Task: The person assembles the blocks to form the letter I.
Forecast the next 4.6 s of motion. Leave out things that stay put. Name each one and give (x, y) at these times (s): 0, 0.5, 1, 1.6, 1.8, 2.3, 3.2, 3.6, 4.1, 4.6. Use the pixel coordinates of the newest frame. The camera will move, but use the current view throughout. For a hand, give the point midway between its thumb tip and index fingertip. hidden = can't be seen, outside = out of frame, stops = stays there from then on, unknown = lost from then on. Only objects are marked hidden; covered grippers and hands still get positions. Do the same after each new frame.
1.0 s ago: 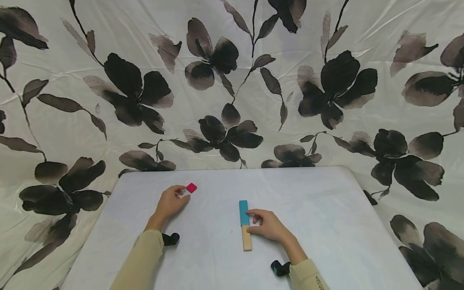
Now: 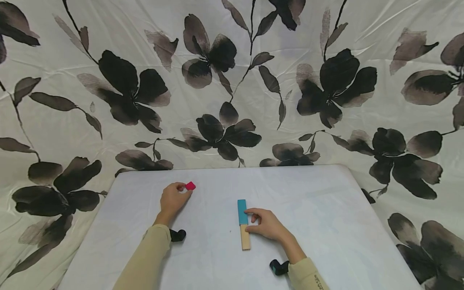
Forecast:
small red cube block: (191, 186) (195, 186) (204, 187) (215, 186) (218, 187) (223, 188) (232, 189) (235, 190) (237, 190) (239, 191)
left hand: (183, 187) (188, 187) (197, 187) (207, 187) (210, 187) (216, 187) (223, 189) (226, 189) (229, 189) (231, 190)

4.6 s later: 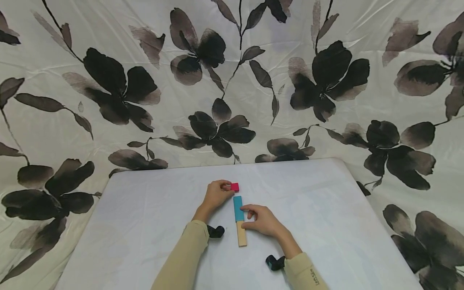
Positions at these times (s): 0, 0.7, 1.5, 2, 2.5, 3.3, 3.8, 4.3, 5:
left hand: (226, 187) (228, 187) (228, 187) (227, 187) (228, 187) (227, 187) (227, 187) (226, 188) (220, 194)

